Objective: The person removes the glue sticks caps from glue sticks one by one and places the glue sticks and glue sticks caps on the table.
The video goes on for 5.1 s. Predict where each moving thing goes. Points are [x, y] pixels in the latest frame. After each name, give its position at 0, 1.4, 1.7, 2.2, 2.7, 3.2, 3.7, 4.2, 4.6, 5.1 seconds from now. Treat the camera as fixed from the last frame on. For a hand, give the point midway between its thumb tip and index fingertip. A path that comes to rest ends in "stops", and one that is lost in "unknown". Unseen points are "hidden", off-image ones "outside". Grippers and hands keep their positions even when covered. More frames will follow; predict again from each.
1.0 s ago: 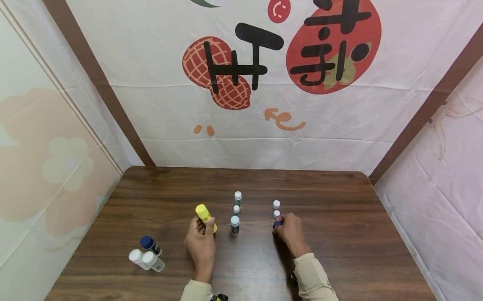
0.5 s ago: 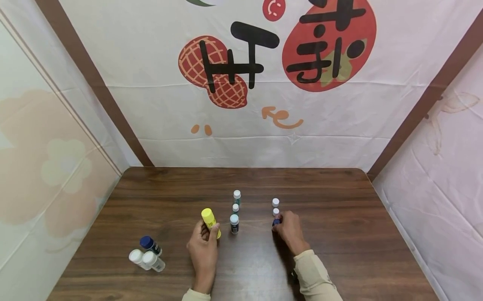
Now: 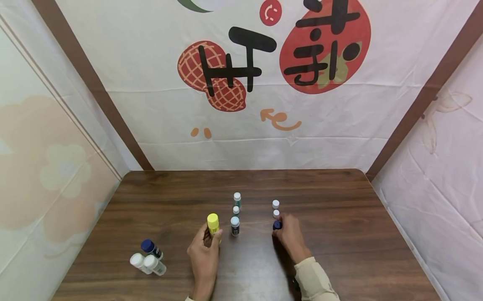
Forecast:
yellow glue stick: [215, 230] [238, 236] [241, 237] [242, 237] [242, 240] [239, 240] [233, 240] stops
yellow cap: [213, 220] [247, 223] [250, 224] [252, 226] [254, 228] [257, 226] [277, 221] [286, 226] [281, 234] [279, 237]
left hand: [206, 225] [233, 230] [233, 231] [234, 231] [237, 236] [236, 236] [227, 236] [224, 239] [226, 240] [228, 239]
right hand: [266, 227] [236, 221] [238, 222] [239, 224] [241, 226] [244, 225] [265, 218] [273, 223] [269, 232] [268, 238]

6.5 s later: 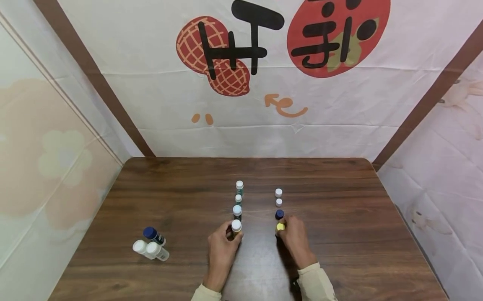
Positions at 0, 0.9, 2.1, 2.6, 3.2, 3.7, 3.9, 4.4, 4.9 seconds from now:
white glue stick: [160, 253] [160, 253] [173, 247] [203, 233] [232, 231] [248, 228] [252, 226] [253, 227] [244, 223]
clear cap: [152, 248] [152, 248] [166, 241] [200, 225] [239, 222] [257, 216] [261, 215] [263, 216] [273, 208]
left hand: [230, 228] [149, 250] [165, 240] [195, 230] [224, 227] [241, 225] [242, 222] [242, 223] [239, 220]
right hand: [269, 229] [268, 230] [269, 230] [269, 232] [252, 213] [248, 212] [249, 212] [250, 213] [263, 205]

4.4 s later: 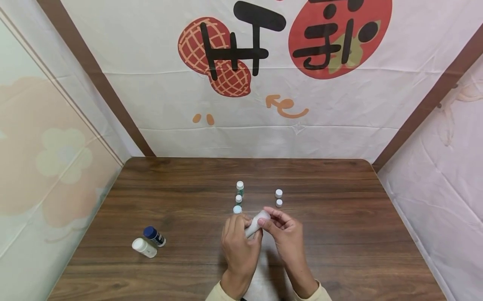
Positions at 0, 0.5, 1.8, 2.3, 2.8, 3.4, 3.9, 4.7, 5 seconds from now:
white glue stick: [254, 227] [246, 223] [216, 196] [224, 193] stops
clear cap: [264, 217] [274, 209] [295, 194] [292, 198] stops
left hand: [244, 223] [241, 220] [207, 193] [216, 191] [217, 192] [218, 192] [217, 192] [214, 193] [205, 201]
right hand: [252, 214] [264, 206] [284, 191] [281, 197] [281, 199] stops

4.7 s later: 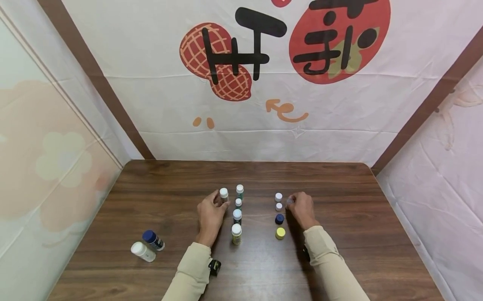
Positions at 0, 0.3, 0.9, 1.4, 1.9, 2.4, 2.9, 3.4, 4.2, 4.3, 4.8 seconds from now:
white glue stick: [145, 253] [145, 253] [145, 253] [145, 253] [145, 253] [143, 252] [142, 253] [149, 245] [200, 223] [203, 220] [223, 210]
clear cap: [137, 248] [137, 248] [137, 248] [137, 248] [137, 248] [136, 247] [132, 247] [140, 238] [199, 214] [204, 212] [231, 200]
left hand: [214, 196] [205, 204] [178, 230] [145, 245] [114, 252] [131, 247] [133, 248] [142, 239] [192, 220] [196, 218] [219, 207]
right hand: [279, 204] [279, 204] [278, 205] [278, 205] [279, 205] [279, 204] [278, 205] [279, 205] [280, 202] [282, 201] [264, 191]

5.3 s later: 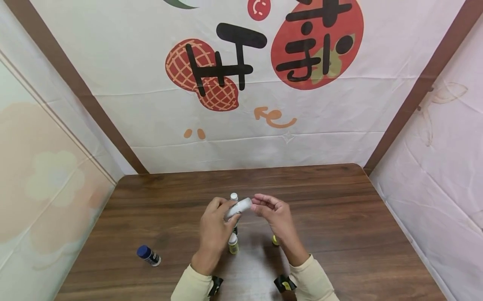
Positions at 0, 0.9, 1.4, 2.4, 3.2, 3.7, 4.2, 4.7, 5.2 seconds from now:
white glue stick: [235, 210] [239, 209] [214, 206] [213, 213] [216, 216] stops
clear cap: [246, 203] [255, 204] [279, 200] [289, 216] [285, 219] stops
left hand: [229, 209] [229, 207] [209, 204] [206, 212] [208, 215] [208, 216] [196, 219] [149, 234] [117, 244]
right hand: [244, 201] [244, 203] [269, 197] [278, 216] [275, 220] stops

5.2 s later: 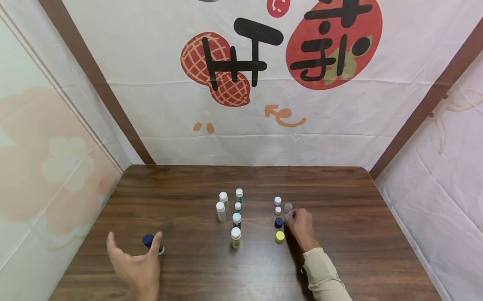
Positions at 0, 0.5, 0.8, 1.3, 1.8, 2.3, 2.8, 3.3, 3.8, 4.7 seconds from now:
dark blue glue stick: [157, 247] [155, 247] [153, 249] [159, 246] [184, 232] [195, 226] [228, 215] [244, 215] [249, 214] [210, 213]
dark blue cap: [148, 240] [149, 241] [149, 241] [156, 238] [181, 223] [198, 214] [234, 203] [255, 202] [261, 205] [295, 204]
left hand: [126, 232] [140, 240] [151, 241] [158, 239] [182, 230] [190, 224] [223, 214] [240, 212] [239, 212] [204, 211]
right hand: [278, 219] [279, 220] [279, 220] [279, 220] [279, 218] [281, 216] [258, 201] [247, 202] [249, 203] [285, 201]

